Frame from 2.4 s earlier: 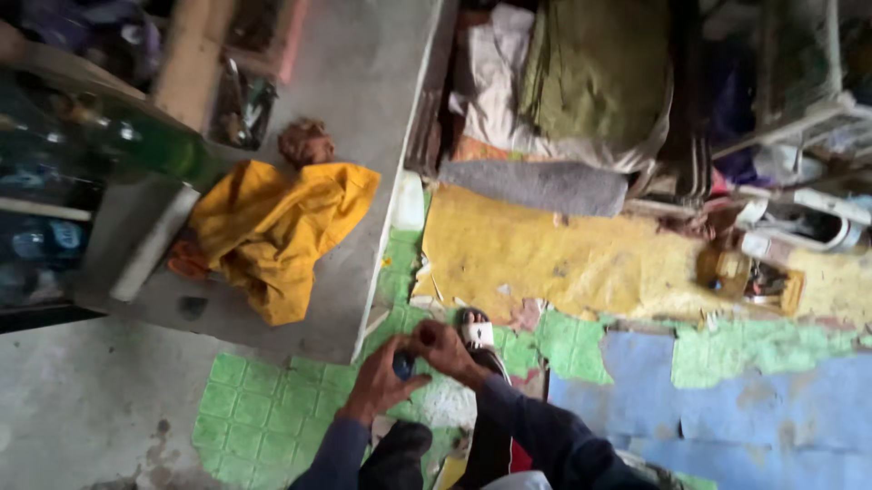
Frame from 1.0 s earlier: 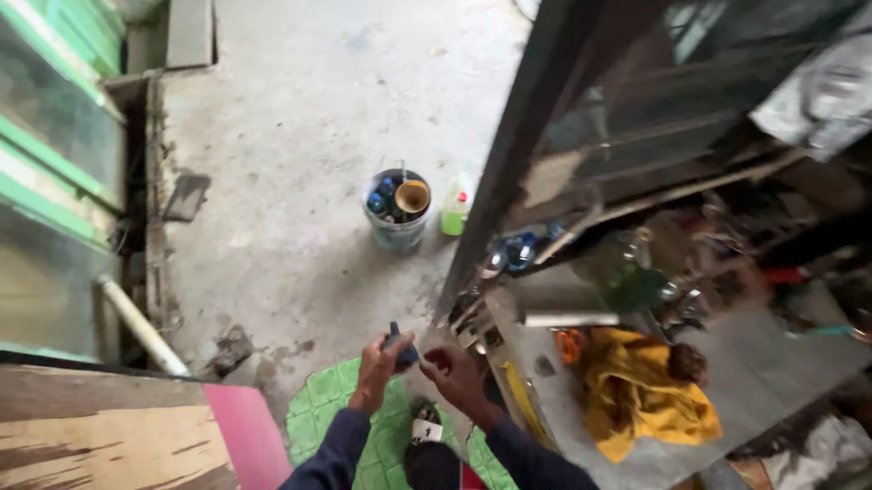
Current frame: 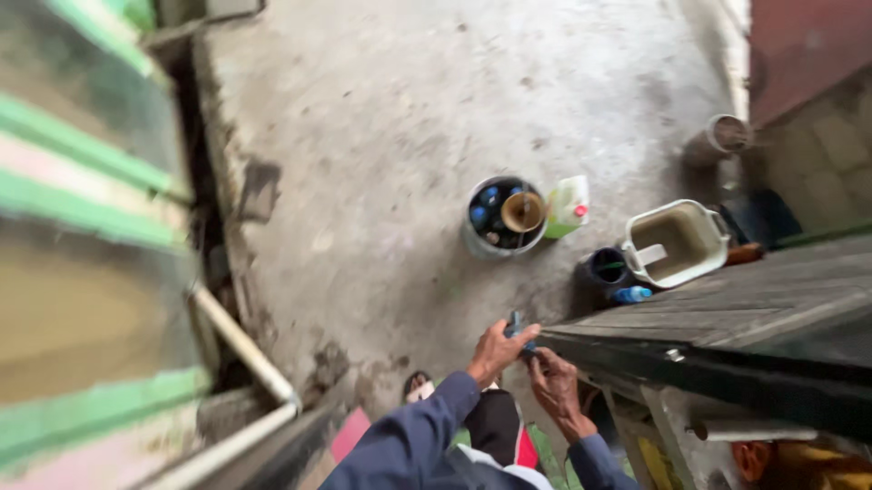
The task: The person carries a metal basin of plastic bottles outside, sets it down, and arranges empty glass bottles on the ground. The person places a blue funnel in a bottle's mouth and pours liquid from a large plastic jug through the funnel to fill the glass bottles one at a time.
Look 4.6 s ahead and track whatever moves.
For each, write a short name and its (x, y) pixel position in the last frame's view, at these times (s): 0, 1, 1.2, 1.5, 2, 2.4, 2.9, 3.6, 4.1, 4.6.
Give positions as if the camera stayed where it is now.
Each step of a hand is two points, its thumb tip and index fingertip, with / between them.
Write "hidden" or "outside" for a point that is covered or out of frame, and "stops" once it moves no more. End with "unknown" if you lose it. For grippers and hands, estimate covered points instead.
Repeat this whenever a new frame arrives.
small blue funnel: (523, 340) (506, 243) (502, 250) (514, 264) (553, 264) (568, 254) (576, 250) (567, 248) (562, 299) (561, 319)
large yellow funnel: (523, 211) (523, 211) (523, 211) (523, 211) (523, 211) (523, 211) (551, 213) (580, 231) (580, 294) (567, 308)
left hand: (536, 330)/(514, 339) (524, 226)/(513, 236) (516, 237)/(506, 247) (527, 248)/(515, 251) (489, 227)/(474, 224) (527, 207)/(533, 192) (560, 188)/(561, 185) (575, 210)/(580, 205) (574, 284)/(597, 277) (537, 319)/(582, 319)
right hand: (534, 357)/(531, 355) (514, 253)/(513, 256) (502, 261)/(503, 263) (515, 278)/(516, 278) (547, 273)/(542, 272) (562, 261)/(557, 260) (578, 261)/(573, 257) (574, 261)/(578, 264) (565, 314)/(573, 313) (565, 335)/(579, 329)

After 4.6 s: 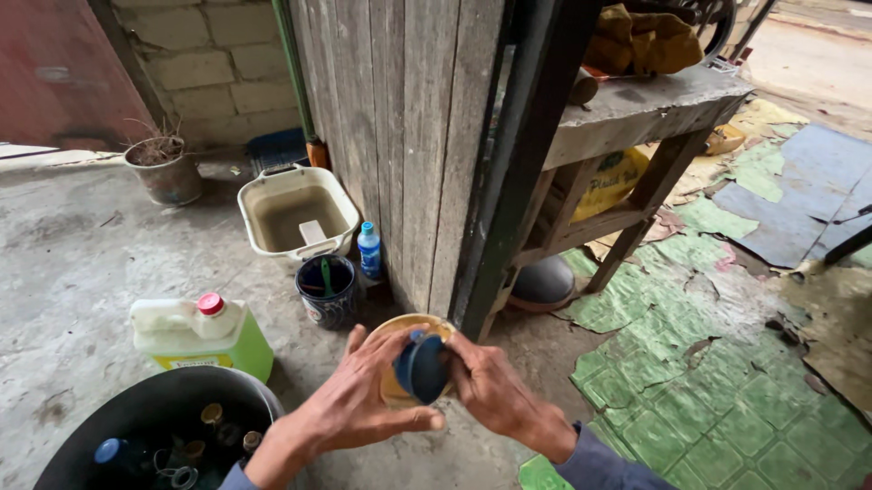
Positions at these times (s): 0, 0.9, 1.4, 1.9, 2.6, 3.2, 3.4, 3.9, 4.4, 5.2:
small blue funnel: (422, 367) (528, 438) (801, 340) outside outside outside outside outside outside outside
large yellow funnel: (403, 351) (582, 292) outside outside outside outside outside outside outside outside
left hand: (433, 420)/(417, 325) (531, 419)/(527, 357) (832, 335)/(779, 298) outside outside outside outside outside outside outside
right hand: (453, 359)/(436, 333) (622, 331)/(637, 324) outside outside outside outside outside outside outside outside

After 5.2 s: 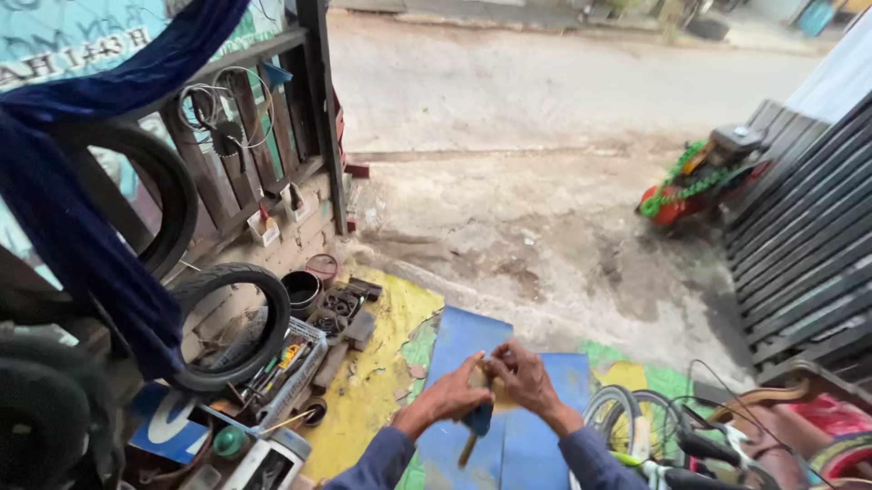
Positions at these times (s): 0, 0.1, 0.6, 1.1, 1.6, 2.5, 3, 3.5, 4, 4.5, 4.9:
small blue funnel: (477, 414) (475, 396) (459, 264) (448, 163) (410, 86) (346, 51) (347, 79) (349, 132) (396, 295) (419, 430) outside
large yellow funnel: (488, 385) (479, 360) (460, 253) (445, 160) (393, 71) (325, 41) (324, 55) (324, 55) hidden hidden hidden
left hand: (488, 398)/(480, 363) (489, 382)/(485, 356) (465, 249)/(457, 257) (444, 150)/(445, 158) (403, 74)/(406, 76) (336, 44)/(338, 46) (338, 70)/(331, 73) (337, 130)/(343, 134) (402, 298)/(395, 300) (433, 449)/(421, 456) outside
right hand: (492, 361)/(496, 359) (489, 344)/(492, 343) (465, 223)/(468, 223) (449, 131)/(451, 136) (403, 42)/(401, 45) (309, 15)/(307, 20) (310, 9)/(304, 5) (321, 88)/(315, 91) (388, 281)/(389, 294) (406, 423)/(403, 422) outside

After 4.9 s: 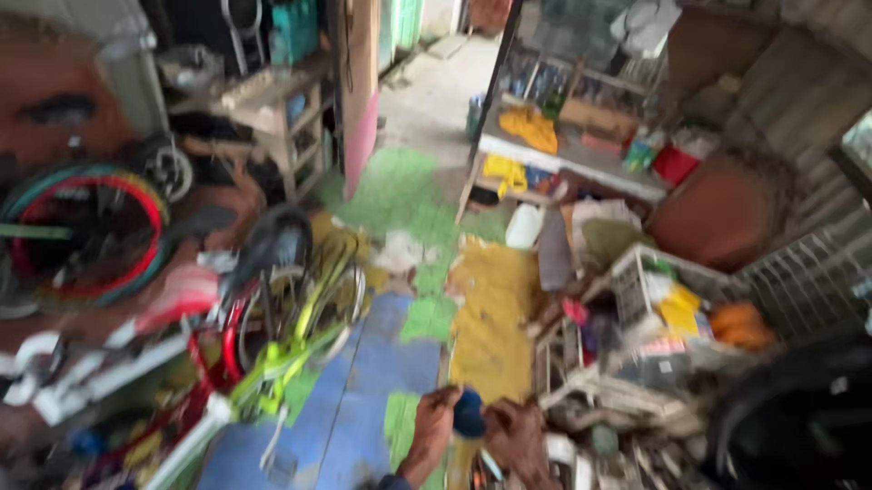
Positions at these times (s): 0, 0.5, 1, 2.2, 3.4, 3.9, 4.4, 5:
small blue funnel: (467, 412) (450, 279) (477, 215) (442, 87) (456, 35) (465, 27) (483, 28) (501, 46)
left hand: (458, 384)/(466, 389) (441, 261)/(450, 264) (466, 200)/(473, 203) (435, 85)/(435, 87) (453, 25)/(453, 31) (464, 20)/(463, 26) (485, 23)/(484, 30) (506, 41)/(505, 49)
right hand: (487, 411)/(490, 417) (461, 283)/(468, 274) (488, 209)/(489, 208) (453, 84)/(452, 89) (463, 35)/(461, 41) (473, 28)/(470, 33) (490, 28)/(489, 32) (497, 55)/(497, 59)

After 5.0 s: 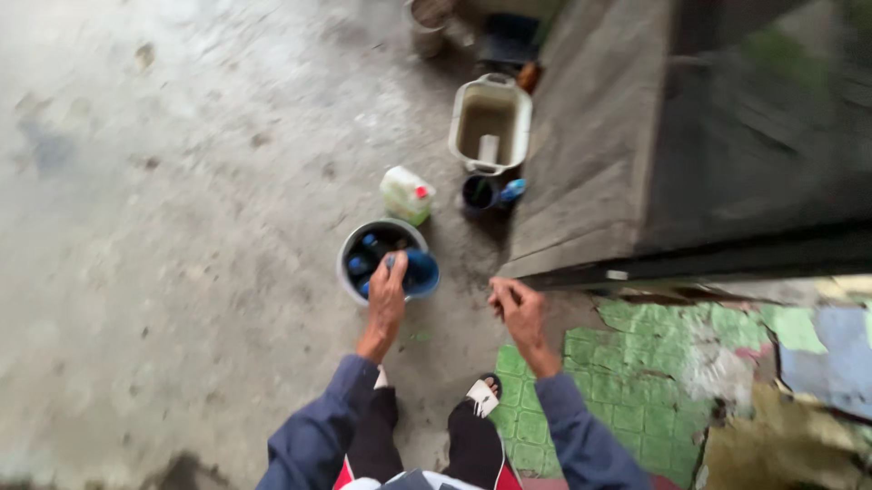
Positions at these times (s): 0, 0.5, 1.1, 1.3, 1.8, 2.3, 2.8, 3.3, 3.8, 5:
small blue funnel: (414, 272) (489, 288) (464, 286) (463, 284) (462, 279) (446, 277) (380, 264) (367, 265) (384, 206) (372, 211)
clear glass bottle with cork: hidden hidden (720, 136) (725, 145) (738, 169) (700, 302) (506, 327) (469, 287) (471, 268) (466, 271)
left hand: (399, 257)/(409, 259) (484, 272)/(485, 272) (467, 255)/(464, 248) (443, 256)/(442, 246) (464, 251)/(467, 233) (435, 279)/(435, 259) (366, 254)/(374, 262) (355, 258)/(360, 260) (372, 206)/(375, 194) (362, 202)/(365, 209)
right hand: (497, 285)/(489, 283) (683, 275)/(690, 271) (685, 129)/(722, 106) (679, 119)/(708, 104) (721, 142)/(729, 143) (700, 302)/(717, 304) (508, 338)/(517, 336) (468, 289)/(475, 286) (467, 268)/(478, 264) (436, 263)/(443, 265)

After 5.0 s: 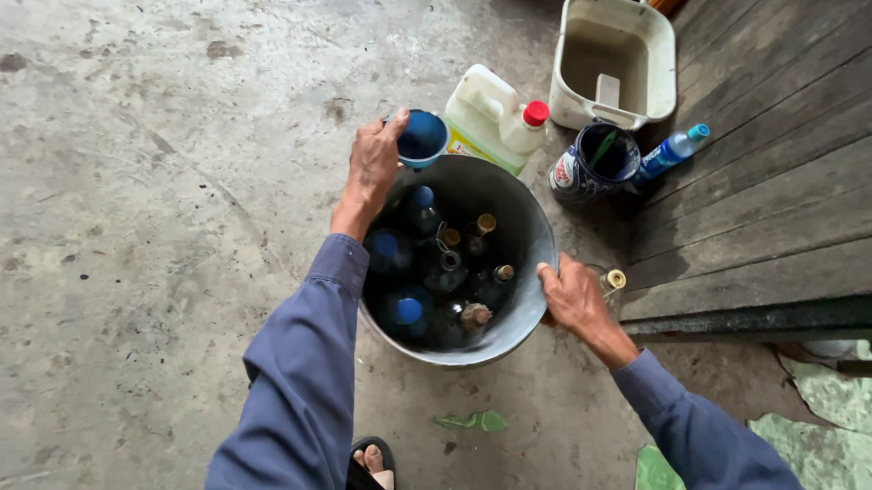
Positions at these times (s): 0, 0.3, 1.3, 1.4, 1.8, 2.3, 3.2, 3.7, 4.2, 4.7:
small blue funnel: (420, 139) (421, 139) (437, 141) (436, 140) (424, 139) (428, 142) (441, 148) (466, 129) (665, 265) (663, 290)
clear glass bottle with open mouth: (447, 271) (447, 271) (447, 271) (447, 271) (447, 271) (447, 271) (472, 244) (766, 335) (591, 347) hidden
left hand: (404, 110)/(403, 139) (404, 113)/(410, 132) (423, 111)/(423, 125) (421, 110)/(421, 124) (410, 109)/(409, 123) (414, 112)/(412, 129) (430, 117)/(424, 136) (466, 116)/(466, 105) (647, 250)/(670, 234) (634, 305)/(641, 273)
right hand: (541, 263)/(548, 270) (532, 275)/(537, 293) (436, 241)/(452, 207) (431, 220)/(443, 187) (415, 212)/(432, 193) (441, 235)/(459, 211) (500, 213)/(519, 196) (815, 305)/(833, 296) (614, 355)/(623, 330) (599, 343)/(598, 307)

